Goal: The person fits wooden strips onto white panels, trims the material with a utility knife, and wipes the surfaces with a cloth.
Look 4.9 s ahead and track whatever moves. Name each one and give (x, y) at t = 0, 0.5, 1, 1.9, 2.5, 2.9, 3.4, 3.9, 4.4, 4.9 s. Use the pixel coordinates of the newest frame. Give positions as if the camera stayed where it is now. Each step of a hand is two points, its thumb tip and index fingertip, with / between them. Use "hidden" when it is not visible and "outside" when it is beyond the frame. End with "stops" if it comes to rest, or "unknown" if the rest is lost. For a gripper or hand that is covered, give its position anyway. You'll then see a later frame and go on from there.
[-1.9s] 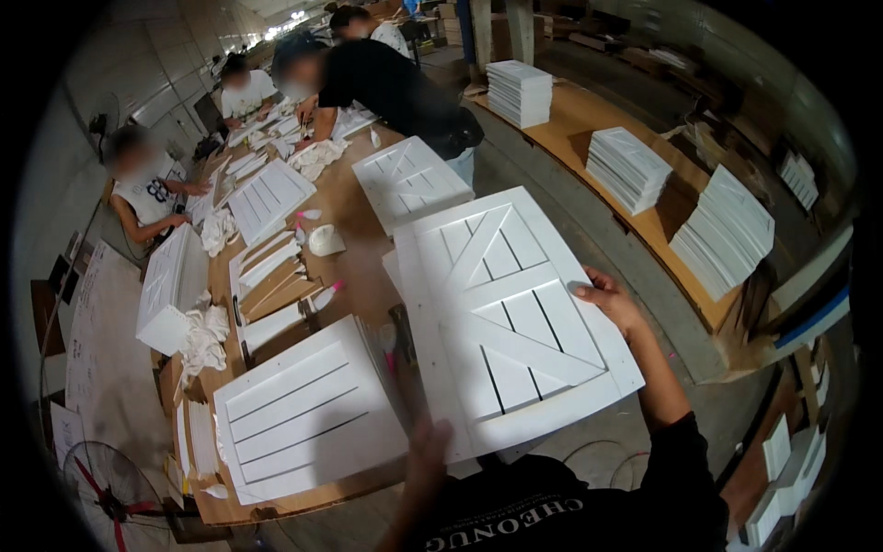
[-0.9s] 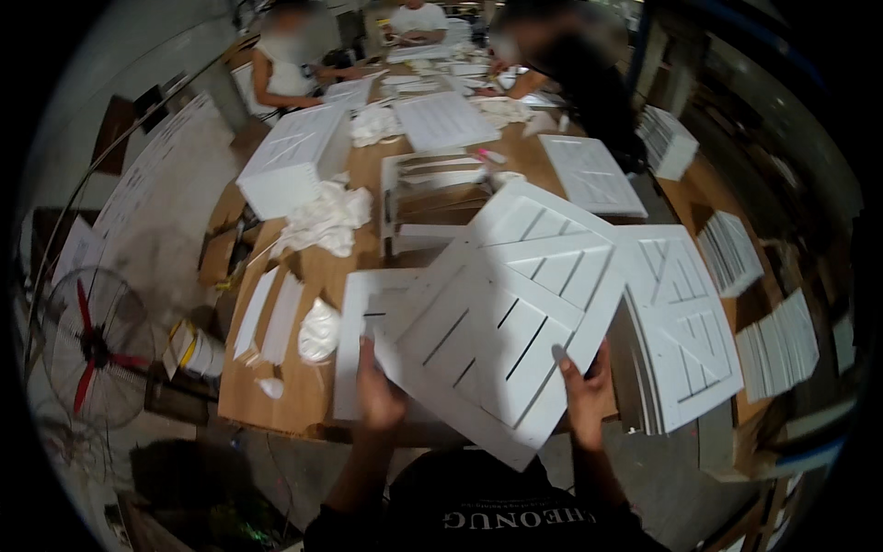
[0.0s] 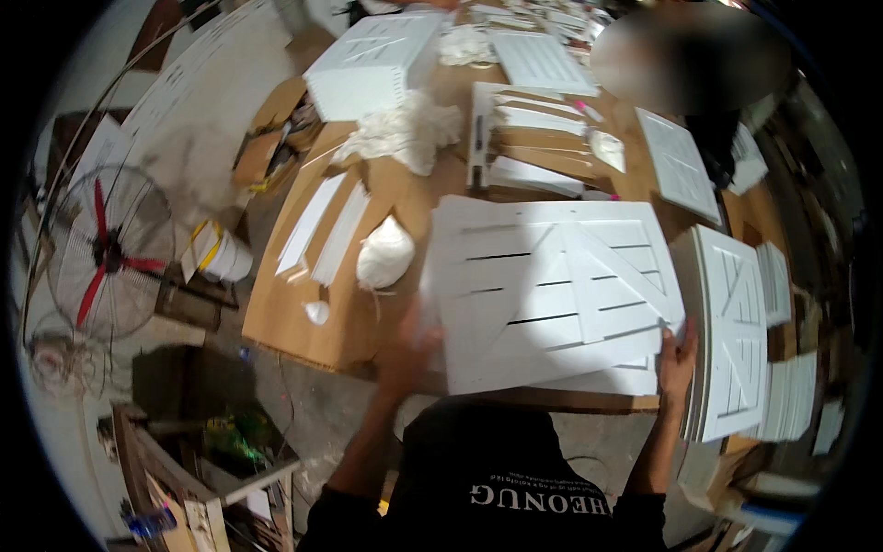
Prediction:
white cross-braced door panel: (559, 293) (540, 277) (546, 283) (513, 282) (510, 290) (537, 280) stops
left hand: (436, 326)/(414, 296) (432, 300)/(423, 279) (379, 306)/(379, 295) (311, 290)/(297, 287) (302, 308)/(294, 297) (328, 348)/(339, 343) (247, 509)/(246, 509) (182, 488)/(180, 487) (160, 388)/(158, 385) (191, 285)/(191, 280)
right hand: (669, 334)/(687, 321) (666, 345)/(668, 331) (628, 376)/(641, 342) (608, 382)/(623, 346) (616, 380)/(630, 345) (601, 411)/(597, 403) (306, 465)/(311, 457) (218, 423)/(220, 415) (174, 391)/(176, 386) (199, 298)/(202, 294)

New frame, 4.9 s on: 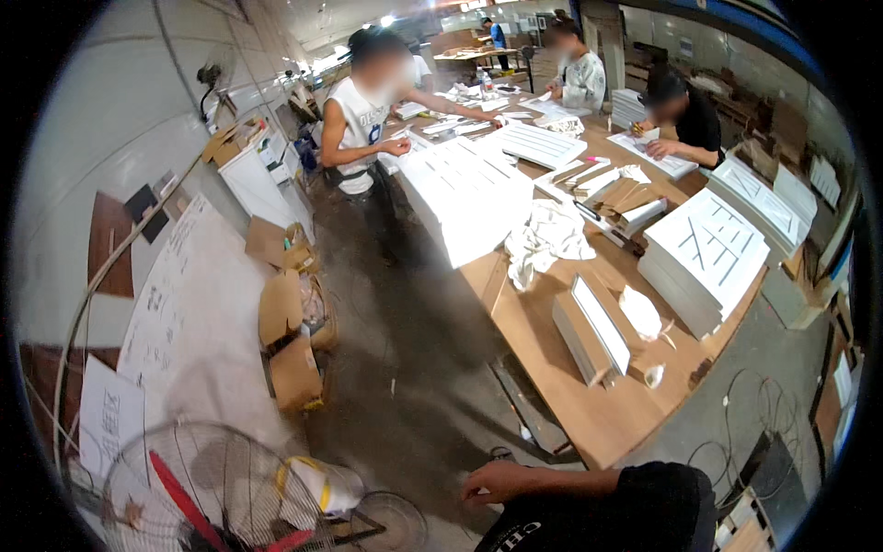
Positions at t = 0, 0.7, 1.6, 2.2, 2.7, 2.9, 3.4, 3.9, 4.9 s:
black and red utility knife: hidden (357, 357) (359, 199) (406, 134) (457, 116) (471, 108) (489, 111) (491, 113) hidden
left hand: (409, 512)/(397, 508) (366, 369)/(360, 367) (358, 206)/(355, 206) (400, 143)/(405, 146) (456, 127)/(459, 125) (474, 116)/(476, 112) (495, 117)/(496, 116) stops
right hand: (471, 503)/(465, 499) (421, 340)/(420, 339) (420, 146)/(419, 142) (431, 143)/(431, 139) (422, 146)/(422, 142) (420, 160)/(421, 156) (421, 158)/(424, 156) (433, 147)/(436, 145) (436, 152)/(438, 149)

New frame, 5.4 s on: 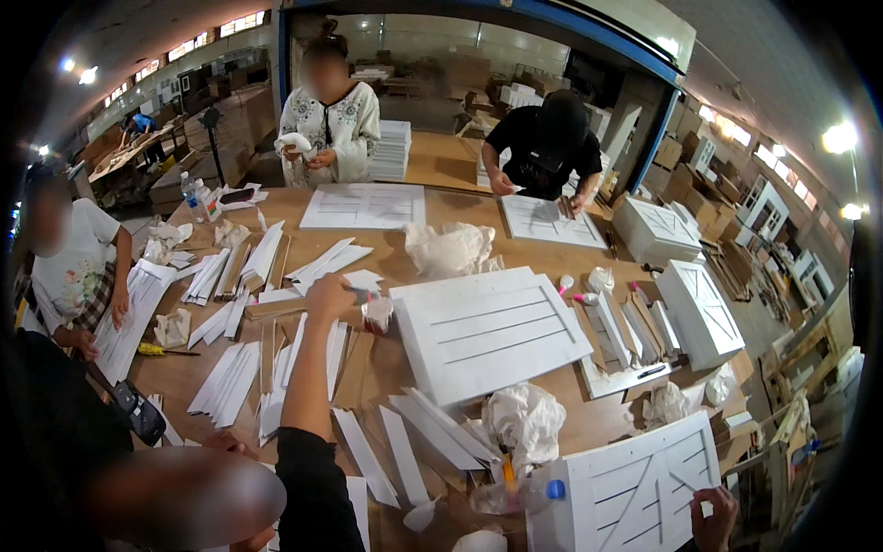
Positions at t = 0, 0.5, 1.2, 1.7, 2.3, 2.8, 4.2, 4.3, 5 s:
black and red utility knife: hidden (369, 281) (387, 310) (464, 466) (455, 547) outside outside outside (538, 520)
red and white paper cup: (377, 316) (389, 311) (419, 356) (494, 519) (528, 549) (559, 543) (577, 544) (577, 544) outside
left hand: (356, 295)/(344, 283) (371, 301)/(359, 298) (399, 350)/(377, 338) (460, 512)/(445, 494) outside/(424, 543) outside outside outside outside/(498, 520)
right hand: (698, 503)/(702, 496) (703, 495)/(705, 489) (642, 504)/(645, 494) outside/(556, 491) outside/(535, 523) outside/(574, 515) outside/(589, 515) outside/(589, 516) outside/(586, 537)

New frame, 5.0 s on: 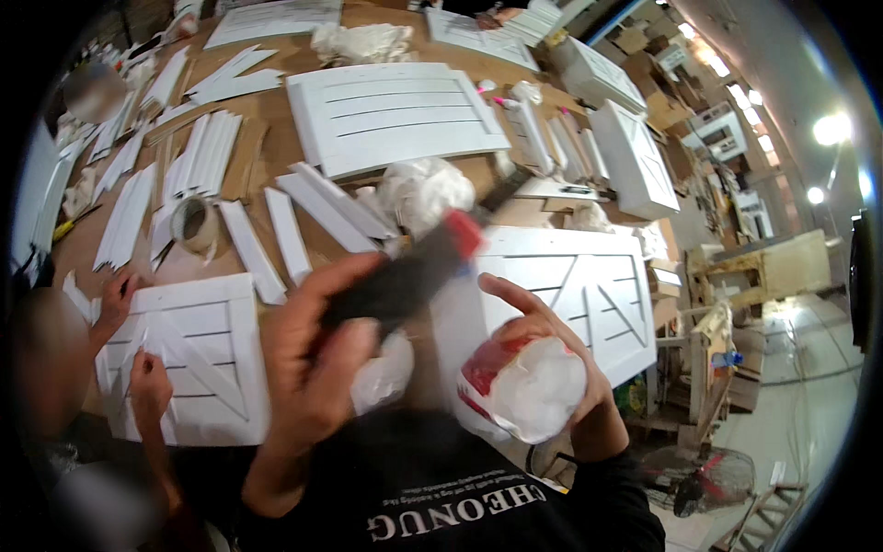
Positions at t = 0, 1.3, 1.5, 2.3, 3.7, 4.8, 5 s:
black and red utility knife: (421, 265) (451, 392) (455, 386) (433, 371) (379, 294) (346, 306) (292, 302)
red and white paper cup: (521, 382) (483, 365) (482, 363) (475, 370) (482, 283) (504, 252) (466, 174)
left hand: (366, 326)/(363, 263) (385, 438)/(411, 398) (395, 433)/(419, 394) (389, 409)/(405, 360) (352, 319)/(354, 279) (325, 328)/(323, 288) (277, 329)/(294, 290)
right hand: (549, 433)/(499, 324) (485, 392)/(484, 309) (482, 393)/(482, 311) (480, 395)/(466, 315) (473, 327)/(500, 239) (490, 308)/(520, 223) (454, 226)/(463, 151)

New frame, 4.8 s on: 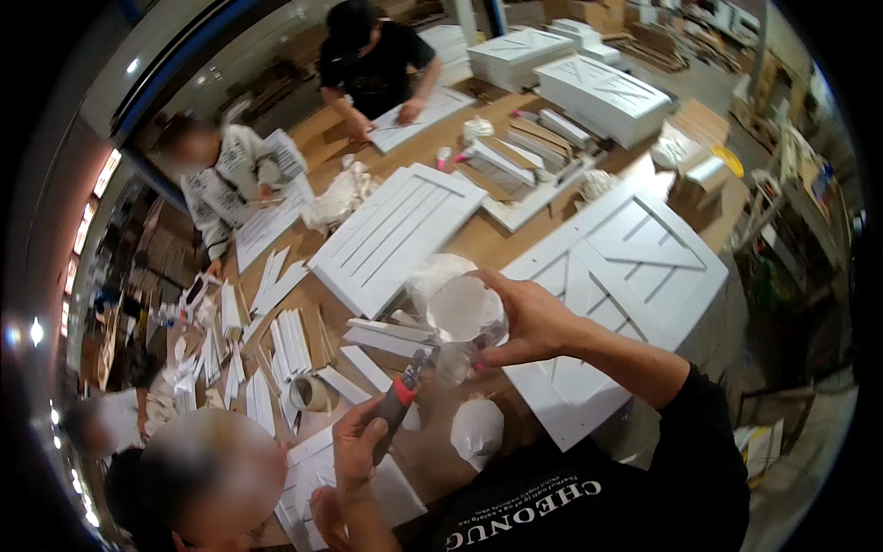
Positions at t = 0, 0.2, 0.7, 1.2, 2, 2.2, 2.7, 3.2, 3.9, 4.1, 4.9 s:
black and red utility knife: (396, 402) (365, 413) (384, 450) (399, 464) (707, 370) (754, 312) (791, 200) (757, 151) (678, 96) (667, 83) (602, 49)
red and white paper cup: (466, 313) (399, 287) (304, 285) (306, 268) hidden hidden hidden hidden hidden hidden hidden
left hand: (383, 421)/(380, 397) (358, 432)/(367, 405) (398, 458)/(396, 452) (386, 454)/(377, 444) (718, 394)/(703, 359) (761, 337)/(751, 312) (798, 214)/(787, 202) (766, 156)/(758, 156) (686, 94)/(680, 100) (675, 83)/(667, 89) (610, 49)/(600, 52)
right hand: (480, 358)/(467, 284) (413, 325)/(400, 267) (302, 303)/(315, 276) (296, 288)/(312, 264) (767, 352)/(767, 347) (764, 364)/(761, 365) (786, 328)/(783, 330) (781, 289)/(782, 290) (722, 37)/(716, 40) (711, 27)/(706, 25) outside

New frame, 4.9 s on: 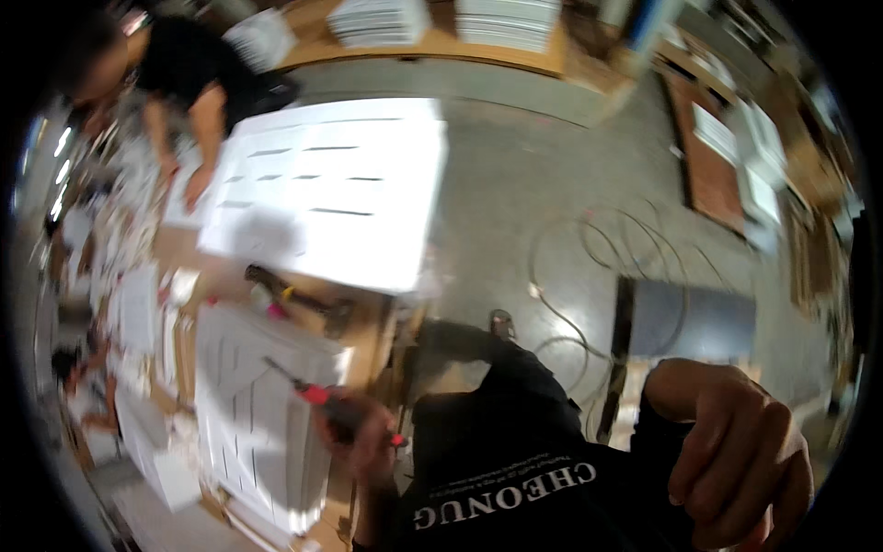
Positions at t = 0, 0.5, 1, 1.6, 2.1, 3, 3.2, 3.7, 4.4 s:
black and red utility knife: (328, 406) (273, 486) (291, 538) (248, 517) (217, 456) (219, 444) stops
left hand: (352, 426)/(333, 393) (299, 483)/(278, 474) (302, 530)/(289, 529) (256, 519)/(253, 508) (227, 472)/(211, 455) (230, 463)/(214, 448) stops

